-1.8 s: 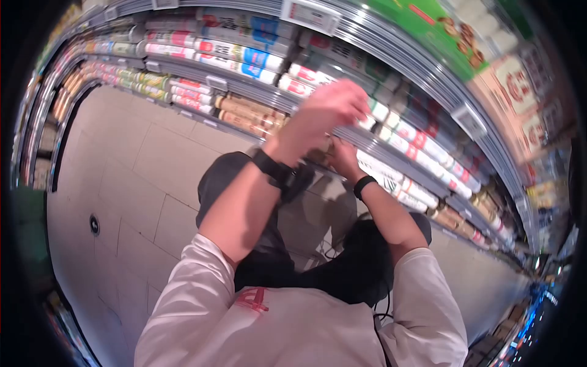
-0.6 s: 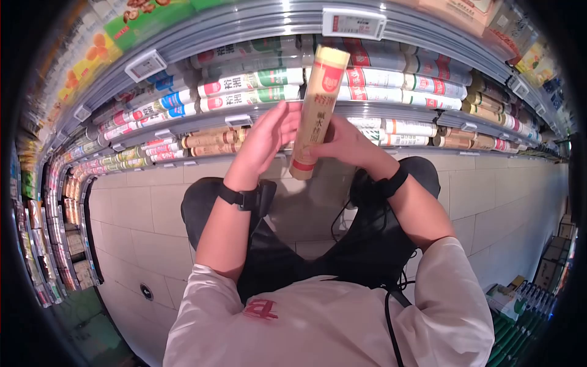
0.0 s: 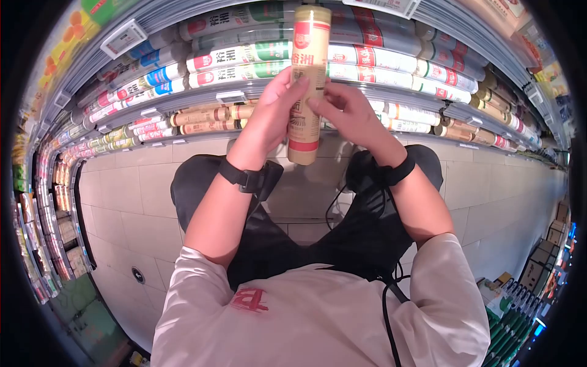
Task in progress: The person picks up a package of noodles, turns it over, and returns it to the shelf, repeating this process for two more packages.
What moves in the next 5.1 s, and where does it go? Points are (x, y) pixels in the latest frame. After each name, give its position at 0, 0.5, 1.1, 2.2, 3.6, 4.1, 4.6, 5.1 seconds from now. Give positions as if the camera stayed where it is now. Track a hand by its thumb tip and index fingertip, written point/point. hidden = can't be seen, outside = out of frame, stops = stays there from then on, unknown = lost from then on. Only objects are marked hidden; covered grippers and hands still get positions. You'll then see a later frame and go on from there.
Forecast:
tan noodle roll with yellow ends and red bands: (308, 84) (301, 90) (308, 87) (303, 90) (310, 100) (305, 99) (260, 131) (261, 97)
left hand: (303, 75)/(317, 68) (282, 69)/(318, 68) (290, 70)/(296, 61) (296, 86)/(301, 68) (301, 83)/(289, 80) (292, 78)/(291, 85) (284, 89)/(284, 97) (275, 86)/(271, 93)
right hand: (311, 105)/(311, 100) (310, 109)/(309, 97) (312, 103)/(316, 83) (309, 102)/(312, 85) (320, 95)/(301, 96) (308, 100)/(295, 100) (277, 143)/(275, 123) (275, 93)/(278, 76)

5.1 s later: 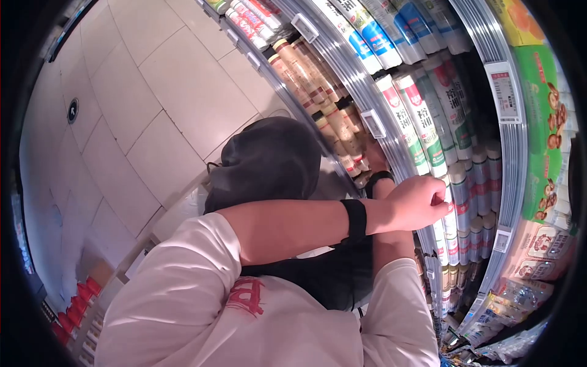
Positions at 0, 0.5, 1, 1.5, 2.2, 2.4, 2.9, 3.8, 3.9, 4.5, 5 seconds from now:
tan noodle roll with yellow ends and red bands: hidden hidden (339, 131) (355, 170) (445, 229) (440, 227) (435, 216) (431, 214) stops
left hand: (443, 208)/(435, 202) (439, 215)/(430, 210) (439, 205)/(430, 203) (450, 269)/(443, 267) (454, 214)/(451, 212) (448, 218)/(447, 215) (449, 204)/(446, 198) unknown
right hand: (367, 136)/(382, 130) (351, 145)/(364, 135) (346, 155)/(359, 147) (371, 206)/(379, 185) (412, 266)/(429, 229) (412, 257)/(421, 226) (418, 236)/(412, 215) (416, 229)/(412, 215) stops

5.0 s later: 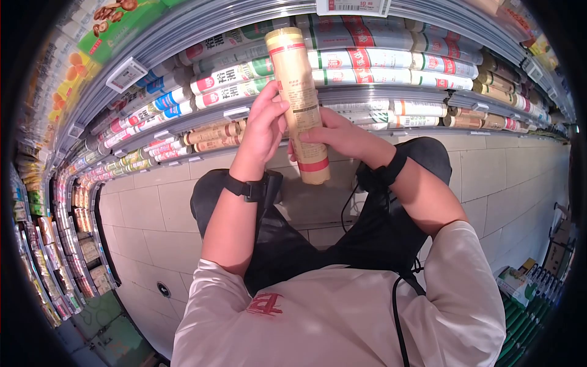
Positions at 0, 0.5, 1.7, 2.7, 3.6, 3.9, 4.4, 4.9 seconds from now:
tan noodle roll with yellow ends and red bands: (300, 106) (301, 105) (301, 106) (293, 106) (282, 131) (277, 138) (268, 122) hidden
left hand: (284, 99)/(294, 77) (287, 102)/(296, 75) (286, 102)/(294, 78) (299, 97)/(278, 87) (318, 117)/(300, 131) (321, 128)/(301, 142) (302, 108)/(288, 128) (293, 112)/(280, 132)
right hand: (301, 135)/(287, 131) (301, 137)/(288, 129) (307, 108)/(285, 128) (289, 129)/(284, 113) (297, 151)/(292, 135) (306, 153)/(306, 136) (285, 126)/(279, 110) (269, 143)/(257, 138)

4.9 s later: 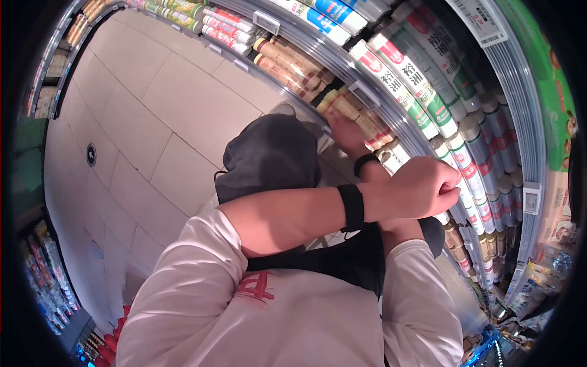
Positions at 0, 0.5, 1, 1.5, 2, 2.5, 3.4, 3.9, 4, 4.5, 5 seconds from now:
tan noodle roll with yellow ends and red bands: hidden hidden (353, 125) (353, 133) (343, 129) (345, 131) (376, 148) (440, 213) (450, 225) (460, 224) (449, 211)
left hand: (454, 193)/(434, 191) (453, 185)/(436, 183) (450, 186)/(436, 182) (452, 185)/(435, 185) (454, 183)/(436, 184) (454, 183)/(437, 182) (455, 167)/(441, 168) (447, 108)/(436, 140) (458, 140)/(443, 169) (437, 236)/(442, 224) (426, 229)/(437, 205)
right hand: (334, 128)/(328, 114) (324, 114)/(321, 108) (325, 117)/(327, 110) (328, 126)/(333, 107) (329, 131)/(334, 111) (337, 138)/(343, 115) (365, 154)/(372, 131) (428, 217)/(454, 197) (451, 228)/(479, 205) (492, 214)/(495, 189) (489, 189)/(484, 177)

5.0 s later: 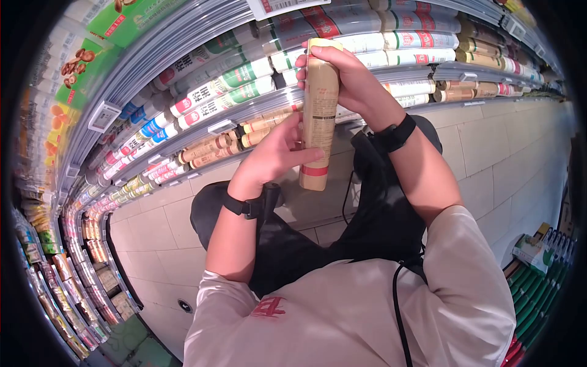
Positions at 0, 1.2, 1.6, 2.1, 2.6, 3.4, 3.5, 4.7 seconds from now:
tan noodle roll with yellow ends and red bands: (320, 114) (316, 117) (315, 116) (312, 116) (313, 108) (315, 114) (315, 114) (273, 131)
left hand: (322, 153)/(321, 119) (304, 145)/(312, 119) (302, 151)/(314, 119) (300, 150)/(317, 117) (312, 140)/(308, 110) (305, 122)/(314, 129) (305, 122)/(314, 129) (324, 213)/(314, 207)
right hand: (315, 48)/(303, 49) (314, 38)/(299, 54) (320, 34)/(299, 52) (321, 35)/(289, 49) (309, 44)/(300, 54) (312, 44)/(294, 59) (311, 44)/(293, 58) (275, 145)/(272, 135)

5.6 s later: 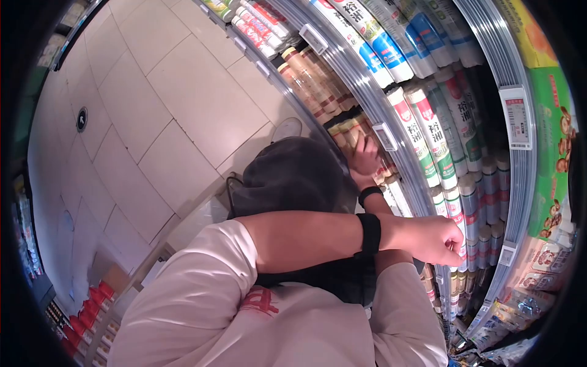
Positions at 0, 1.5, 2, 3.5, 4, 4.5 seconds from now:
tan noodle roll with dark red bands: hidden (317, 81) (310, 78) (464, 220) (460, 226) (452, 211)
left hand: (457, 264)/(445, 259) (460, 261)/(450, 257) (465, 260)/(453, 258) (427, 259)/(417, 263) (461, 204)/(452, 213) (453, 213)/(449, 203)
right hand: (348, 146)/(362, 135) (335, 122)/(344, 113) (321, 111)/(332, 98) (435, 255)/(434, 240) (444, 259)/(435, 234) (438, 233)/(422, 218)

